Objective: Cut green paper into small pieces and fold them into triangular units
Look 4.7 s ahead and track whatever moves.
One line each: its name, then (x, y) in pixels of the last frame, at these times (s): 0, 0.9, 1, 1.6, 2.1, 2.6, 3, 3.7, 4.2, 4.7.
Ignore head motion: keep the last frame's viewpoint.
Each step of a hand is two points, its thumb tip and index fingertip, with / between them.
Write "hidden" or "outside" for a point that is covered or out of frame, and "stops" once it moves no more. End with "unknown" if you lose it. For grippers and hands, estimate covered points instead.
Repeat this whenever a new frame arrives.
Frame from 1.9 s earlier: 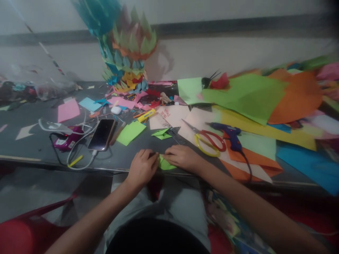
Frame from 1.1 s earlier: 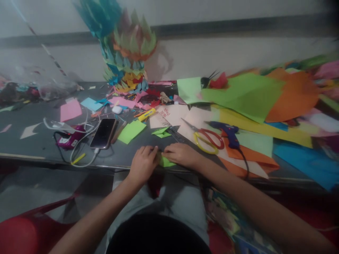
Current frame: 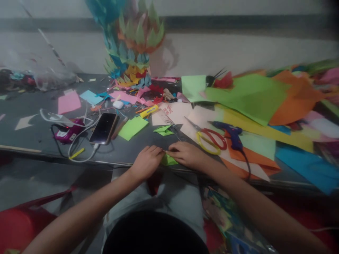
green folded paper triangle unit: (169, 160) (169, 158) (169, 158) (168, 160) (168, 151) (166, 150) (166, 151) (165, 151) (166, 151) (169, 150)
left hand: (161, 157)/(163, 155) (161, 163)/(165, 155) (162, 164)/(163, 155) (162, 167)/(162, 166) (164, 158)/(165, 158) (163, 157)/(165, 157) (160, 158)/(162, 159) (159, 169)/(163, 155) (162, 171)/(164, 155) (164, 168)/(166, 155)
right hand: (171, 156)/(165, 154) (177, 163)/(174, 159) (177, 160)/(174, 156) (172, 169)/(167, 155) (172, 160)/(170, 160) (169, 153)/(168, 156) (169, 153)/(168, 153) (168, 152)/(168, 153) (168, 152)/(169, 154) (170, 151)/(175, 155)

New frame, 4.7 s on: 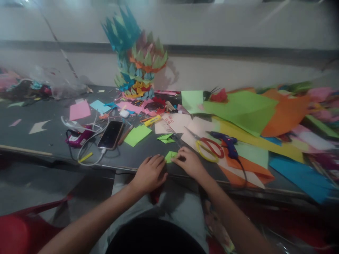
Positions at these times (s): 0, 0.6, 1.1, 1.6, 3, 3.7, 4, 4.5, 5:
green folded paper triangle unit: (171, 157) (171, 157) (172, 157) (173, 158) (176, 155) (170, 152) (166, 149) (176, 163) (178, 162)
left hand: (166, 173)/(168, 162) (166, 167)/(168, 165) (166, 179)/(170, 162) (169, 170)/(172, 163) (170, 156)/(174, 150) (167, 155)/(170, 155) (166, 153)/(165, 140) (169, 154)/(172, 155) (170, 156)/(169, 157)
right hand: (172, 158)/(177, 161) (173, 159)/(176, 161) (173, 159)/(177, 159) (180, 160)/(177, 160) (178, 159)/(176, 155) (177, 156)/(176, 153) (172, 153)/(170, 151) (174, 155)/(170, 153) (175, 156)/(173, 154)

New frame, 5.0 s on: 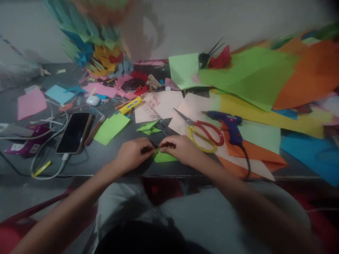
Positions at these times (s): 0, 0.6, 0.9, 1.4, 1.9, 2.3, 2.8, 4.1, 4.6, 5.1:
left hand: (154, 151)/(153, 152) (150, 152)/(153, 152) (149, 152)/(151, 153) (144, 155)/(146, 152) (149, 163)/(157, 155) (154, 163)/(157, 156) (161, 163)/(159, 160) (160, 170)/(161, 163) (158, 174)/(163, 165) (162, 179)/(165, 162)
right hand: (160, 149)/(158, 148) (161, 154)/(158, 154) (163, 155)/(158, 156) (163, 154)/(158, 156) (164, 158)/(159, 156) (171, 157)/(166, 152) (166, 165)/(164, 159) (166, 153)/(166, 156) stops

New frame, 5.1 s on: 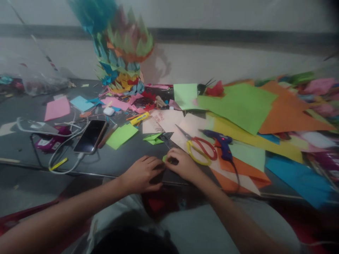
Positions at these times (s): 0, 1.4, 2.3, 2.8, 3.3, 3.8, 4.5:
green folded paper triangle unit: (165, 159) (165, 150) stops
small green paper sheet: (122, 136) (122, 136) (152, 168) (152, 167) (153, 167) (155, 164) (154, 167)
left hand: (162, 184)/(166, 169) (147, 141)/(144, 129) (150, 177)/(152, 177) (146, 163)/(149, 164) (144, 162)/(148, 163) (141, 170)/(146, 164) (144, 172)/(147, 163)
right hand: (166, 162)/(167, 163) (174, 149)/(168, 150) (156, 177)/(155, 178) (158, 163)/(159, 167) (158, 163)/(159, 166) (143, 173)/(144, 171) (163, 174)/(159, 172)

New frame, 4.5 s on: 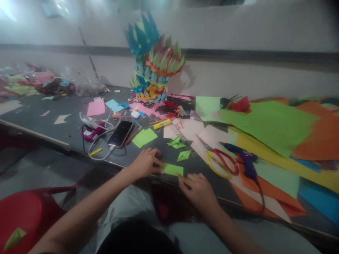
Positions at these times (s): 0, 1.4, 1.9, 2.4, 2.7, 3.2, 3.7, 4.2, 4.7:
left hand: (164, 173)/(167, 165) (116, 143)/(115, 136) (120, 142)/(118, 139) (128, 141)/(123, 132) (119, 142)/(115, 136) (147, 176)/(151, 168) (170, 192)/(174, 176) (165, 172)/(170, 168) (166, 173)/(171, 171)
right hand: (182, 178)/(177, 176) (182, 179)/(177, 177) (181, 178)/(176, 176) (183, 179)/(177, 177) (182, 179)/(176, 175) (182, 179)/(176, 176) (186, 181)/(180, 179) (186, 179)/(180, 181) (175, 165)/(171, 161)

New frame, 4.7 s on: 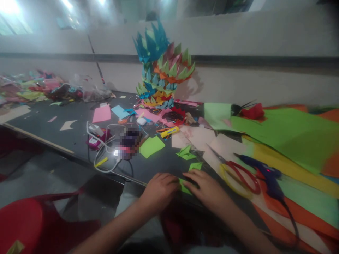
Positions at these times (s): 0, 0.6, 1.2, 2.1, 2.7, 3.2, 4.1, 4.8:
small green paper sheet: (184, 186) (178, 184) (178, 184) (184, 186) (186, 180) stops
left hand: (176, 189)/(182, 188) (134, 141)/(126, 134) (137, 141)/(124, 131) (173, 178)/(176, 174) (162, 171)/(166, 147) (151, 150)/(172, 153) (159, 159)/(169, 148) (153, 151)/(153, 178)
right hand: (186, 181)/(181, 176) (183, 181)/(179, 179) (183, 182)/(179, 184) (184, 181)/(180, 179) (238, 161)/(206, 151) (206, 171)/(213, 182) (205, 171)/(215, 184) (204, 171)/(215, 184)

